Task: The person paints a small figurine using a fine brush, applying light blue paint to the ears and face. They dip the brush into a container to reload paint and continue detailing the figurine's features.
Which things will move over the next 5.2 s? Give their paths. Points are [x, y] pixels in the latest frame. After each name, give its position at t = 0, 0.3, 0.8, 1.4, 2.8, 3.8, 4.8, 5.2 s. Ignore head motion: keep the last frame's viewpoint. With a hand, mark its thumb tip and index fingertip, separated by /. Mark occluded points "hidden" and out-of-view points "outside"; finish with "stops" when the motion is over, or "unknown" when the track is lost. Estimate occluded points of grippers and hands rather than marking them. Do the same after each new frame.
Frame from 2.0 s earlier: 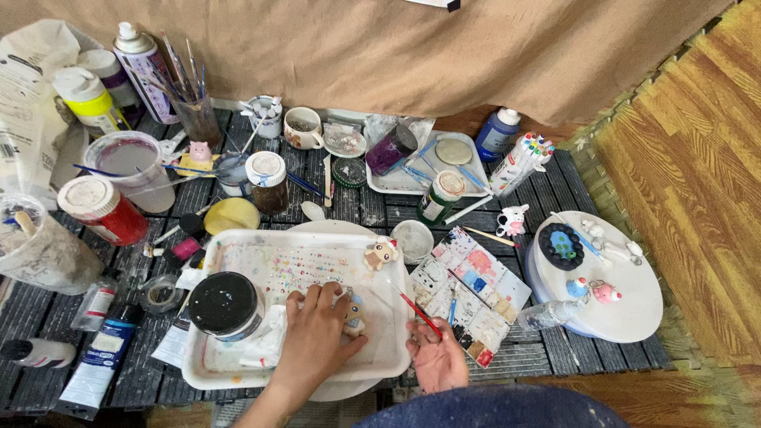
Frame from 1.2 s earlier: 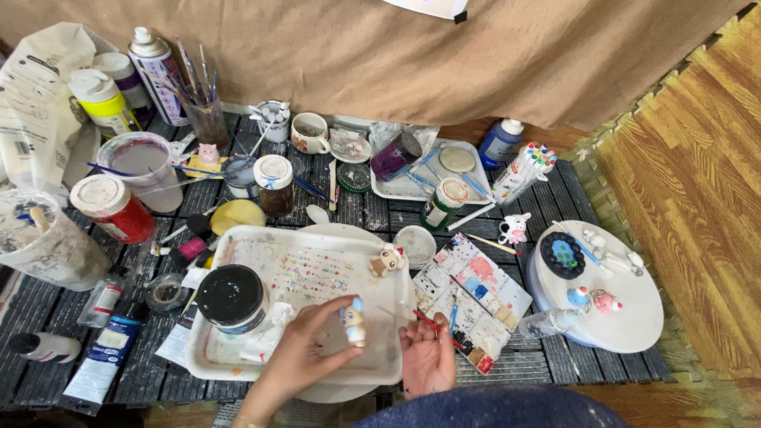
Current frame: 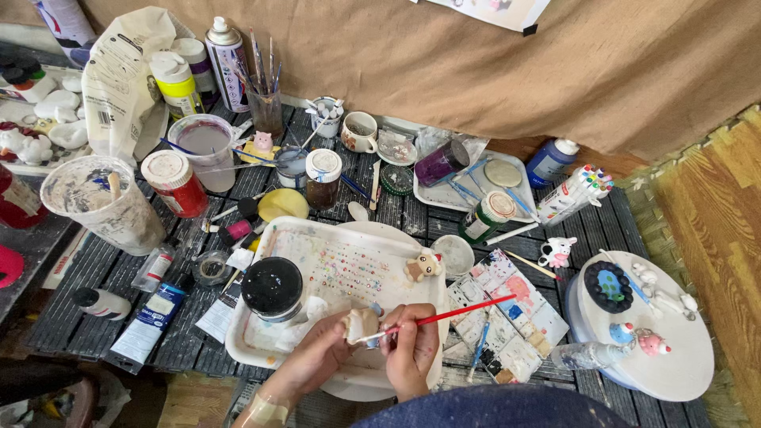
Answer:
fine red-handled paintbrush: [438, 317] [438, 316] [436, 315] [479, 330] [564, 376] [436, 311] [440, 310] [445, 310]
left hand: [339, 322]/[372, 313] [348, 325]/[375, 314] [351, 325]/[374, 312] [346, 325]/[373, 311] [350, 321]/[375, 316] [350, 323]/[370, 317] [355, 328]/[374, 321] [355, 327]/[375, 321]
right hand: [410, 321]/[402, 321] [409, 321]/[401, 323] [404, 318]/[400, 318] [458, 327]/[451, 324] [530, 354]/[529, 351] [402, 316]/[397, 318] [405, 312]/[400, 314] [412, 313]/[405, 315]

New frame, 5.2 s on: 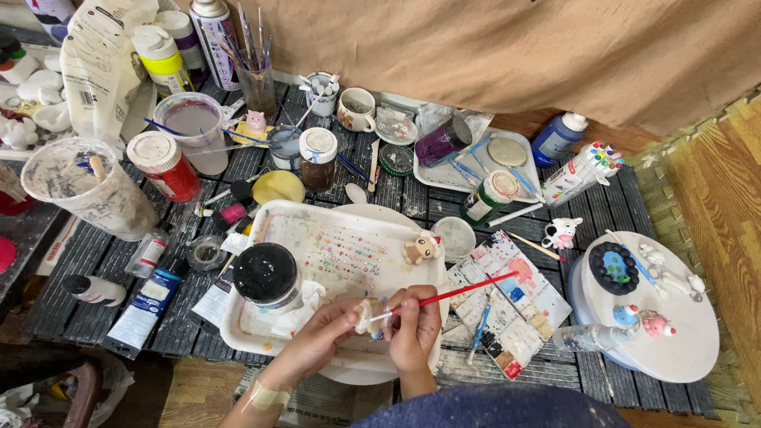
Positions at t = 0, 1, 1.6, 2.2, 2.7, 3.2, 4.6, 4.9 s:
right hand: [410, 299]/[402, 301] [416, 299]/[406, 299] [410, 299]/[402, 304] [411, 297]/[405, 299] [423, 302]/[406, 306] [426, 304]/[410, 307] [423, 302]/[407, 305] [418, 308]/[403, 311]

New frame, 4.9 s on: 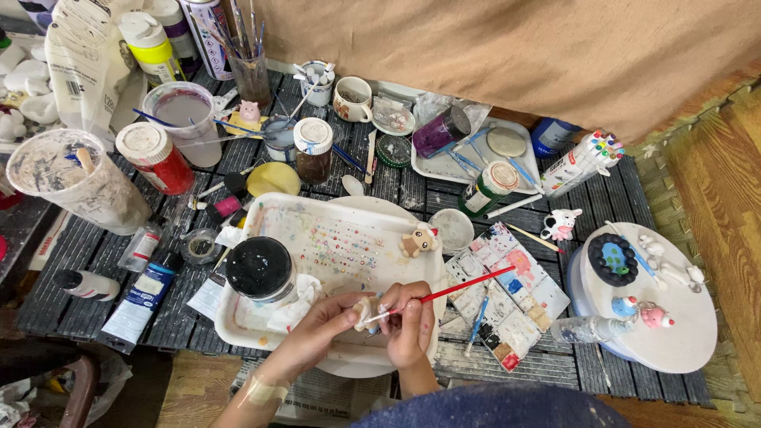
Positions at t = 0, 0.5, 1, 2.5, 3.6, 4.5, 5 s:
fine red-handled paintbrush: [441, 294] [445, 293] [446, 298] [450, 293] [441, 326] [448, 325] [449, 327]
left hand: [355, 314]/[375, 301] [355, 313]/[375, 300] [356, 313]/[374, 299] [358, 316]/[376, 301] [363, 342]/[364, 281] stops
right hand: [416, 301]/[401, 305] [419, 301]/[403, 303] [416, 304]/[400, 305] [426, 298]/[409, 299] [419, 324]/[408, 323] [427, 321]/[414, 319] [420, 324]/[413, 320]

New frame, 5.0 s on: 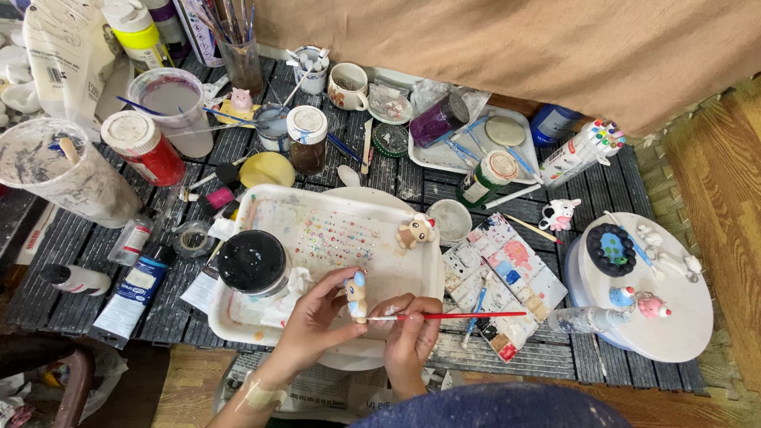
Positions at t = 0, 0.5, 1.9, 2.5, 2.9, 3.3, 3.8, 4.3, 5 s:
fine red-handled paintbrush: [446, 316] [585, 368] [508, 352] [453, 331] [448, 329] [445, 327] [444, 325] [447, 326] [453, 326]
right hand: [417, 314]/[409, 310] [543, 331]/[536, 339] [477, 333]/[472, 336] [418, 323]/[414, 323] [411, 323]/[407, 322] [410, 321]/[406, 320] [411, 320]/[406, 320] [410, 319]/[405, 319] [420, 315]/[414, 317]

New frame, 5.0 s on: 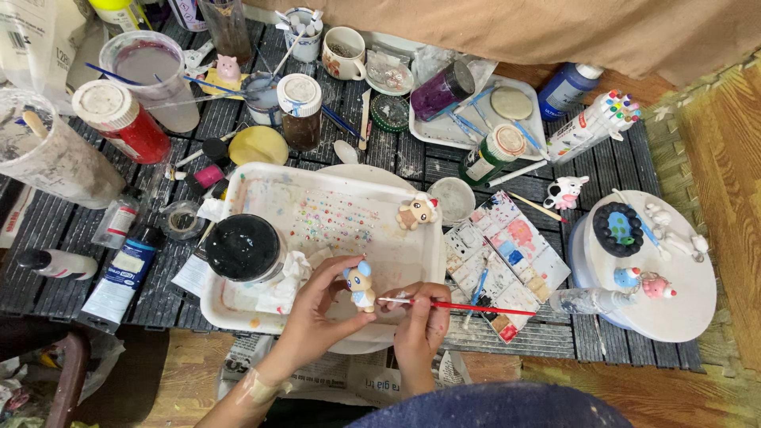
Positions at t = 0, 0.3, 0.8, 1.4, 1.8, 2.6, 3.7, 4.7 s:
fine red-handled paintbrush: [457, 306] [460, 304] [448, 304] [440, 289] [444, 287] [447, 286] [444, 294] [444, 299]
left hand: [372, 317]/[363, 260] [373, 318]/[362, 260] [327, 274]/[366, 266] [331, 285]/[365, 267] [331, 289]/[366, 268] [331, 286]/[366, 267] [343, 293]/[368, 268] [342, 294]/[367, 267]
right hand: [423, 295]/[416, 296] [431, 294]/[425, 296] [403, 300]/[404, 297] [369, 289]/[376, 288] [378, 283]/[381, 282] [386, 281]/[387, 280] [376, 286]/[380, 284] [384, 291]/[378, 288]

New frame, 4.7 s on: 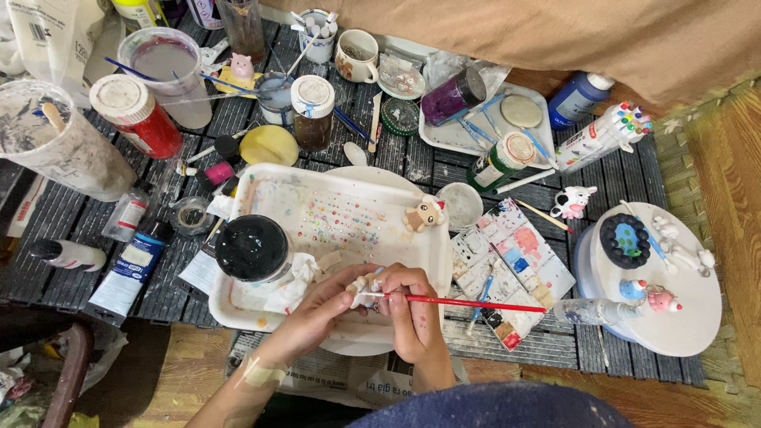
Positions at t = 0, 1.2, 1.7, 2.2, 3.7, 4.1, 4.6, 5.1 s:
small tan figurine with blue ears: [366, 289] [356, 281] [357, 282] [361, 285] [356, 277] stops
fine red-handled paintbrush: [454, 302] [475, 313] [476, 313] [475, 311] [455, 302] [454, 305] [443, 310] [454, 306]
left hand: [352, 293]/[377, 268] [319, 264]/[375, 272] [325, 272]/[376, 262] [372, 306]/[341, 251] [361, 295]/[338, 250] stops
right hand: [394, 291]/[388, 289] [439, 284]/[431, 280] [444, 283]/[434, 278] [441, 279]/[432, 272] [406, 289]/[407, 283] [404, 289]/[406, 282] [387, 297]/[396, 286] [400, 289]/[408, 281]

